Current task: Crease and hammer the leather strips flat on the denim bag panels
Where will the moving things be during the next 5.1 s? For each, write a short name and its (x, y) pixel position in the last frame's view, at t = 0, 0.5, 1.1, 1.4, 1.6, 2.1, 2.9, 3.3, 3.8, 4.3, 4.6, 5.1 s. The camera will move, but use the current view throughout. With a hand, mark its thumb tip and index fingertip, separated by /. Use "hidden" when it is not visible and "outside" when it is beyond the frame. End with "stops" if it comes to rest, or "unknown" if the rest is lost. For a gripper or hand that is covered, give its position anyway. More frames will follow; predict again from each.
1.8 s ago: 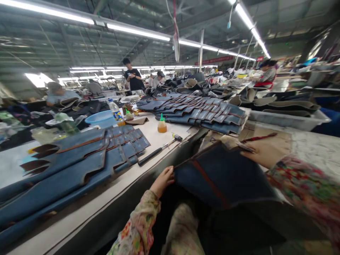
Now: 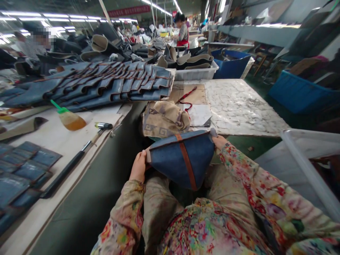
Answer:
blue denim panel with brown leather strips: (182, 157) (186, 157) (186, 155) (188, 156) (190, 155) (189, 153) (182, 152) (181, 150) (180, 151) (182, 150) (184, 153) (184, 156)
small whitish creasing tool: (214, 133) (217, 134) (217, 137) (216, 143) (217, 145) (218, 146) (217, 151) (217, 135) (209, 137) (193, 140) (187, 141) (186, 144)
left hand: (145, 152)/(148, 153) (147, 151)/(150, 153) (160, 149)/(160, 142) (194, 146)/(199, 137) (198, 144)/(203, 134) (197, 139)/(199, 138) (204, 144)/(207, 137) (211, 143)/(211, 136) (203, 144)/(204, 137) (187, 149)/(191, 141) (178, 155)/(182, 145) (179, 149)/(181, 147)
right hand: (206, 135)/(207, 140) (209, 136)/(210, 140) (214, 138)/(212, 136) (212, 142)/(209, 141) (213, 143)/(209, 140) (214, 146)/(211, 142) (217, 153)/(212, 144) (221, 141)/(216, 133) (212, 141)/(205, 137) (197, 144)/(191, 139) (192, 146)/(186, 142) (190, 146)/(184, 144)

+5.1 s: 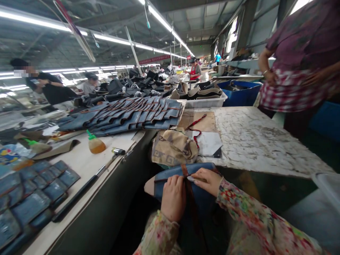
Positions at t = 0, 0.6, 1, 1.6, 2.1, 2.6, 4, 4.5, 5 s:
blue denim panel with brown leather strips: (188, 193) (188, 190) (188, 185) (187, 194) (187, 191) (188, 186) (189, 194) stops
black-handled hammer: (95, 177) (95, 177) (95, 177) (95, 177) (95, 177) (95, 177) (114, 182) (162, 204) (158, 202)
small whitish creasing tool: (192, 178) (189, 179) (188, 176) (196, 175) (179, 179) (162, 183) (201, 184) stops
left hand: (183, 184)/(186, 182) (181, 190)/(188, 180) (184, 188)/(189, 179) (177, 189)/(181, 179) (173, 192)/(177, 180) (157, 193)/(161, 184) (115, 188)/(115, 197) (159, 210)/(161, 216) (158, 214)/(161, 213)
right hand: (195, 182)/(190, 178) (194, 181)/(188, 179) (192, 179)/(187, 175) (201, 179)/(194, 175) (185, 183)/(176, 181) (168, 186)/(160, 184) (207, 193)/(199, 184) (209, 192)/(200, 185) (210, 192)/(201, 184)

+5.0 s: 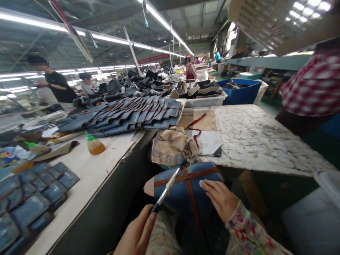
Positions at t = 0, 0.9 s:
black-handled hammer: (158, 204) (196, 184)
left hand: (157, 216)/(161, 215) (193, 191)/(191, 193)

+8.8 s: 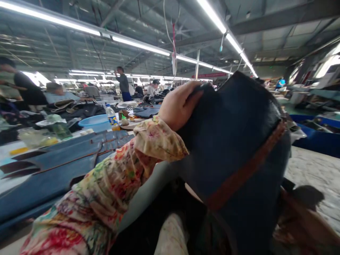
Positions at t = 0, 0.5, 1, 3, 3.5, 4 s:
blue denim panel with brown leather strips: (236, 159) (246, 145) (236, 195) (238, 216) (245, 223) (236, 219)
small whitish creasing tool: hidden hidden (276, 174) hidden (297, 230) (287, 229)
left hand: (201, 93)/(203, 90) (173, 133)/(172, 132) (192, 186)/(190, 181) (237, 200)/(239, 190) (246, 207)/(257, 200) (205, 174)/(202, 180)

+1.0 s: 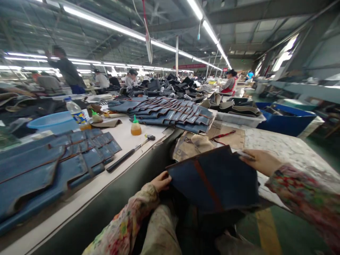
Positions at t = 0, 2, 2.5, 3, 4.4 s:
blue denim panel with brown leather strips: (214, 178) (215, 196) (222, 201) (214, 199) (213, 196)
small whitish creasing tool: (244, 154) hidden (258, 196) (252, 197) hidden
left hand: (174, 178)/(172, 173) (215, 183)/(216, 173) (222, 187)/(230, 179) (187, 164)/(185, 170) (182, 170)/(183, 170)

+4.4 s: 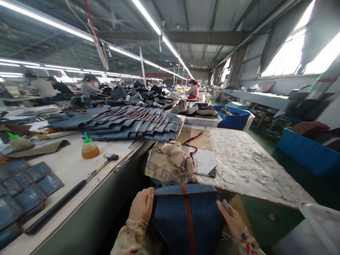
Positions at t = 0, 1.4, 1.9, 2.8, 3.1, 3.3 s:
small whitish creasing tool: hidden (227, 222) (228, 224) (221, 195) (214, 196) (207, 196)
left hand: (152, 193)/(154, 191) (196, 209)/(202, 199) (199, 203)/(201, 201) (215, 205)/(218, 197) (204, 204)/(207, 195) (199, 206)/(202, 196)

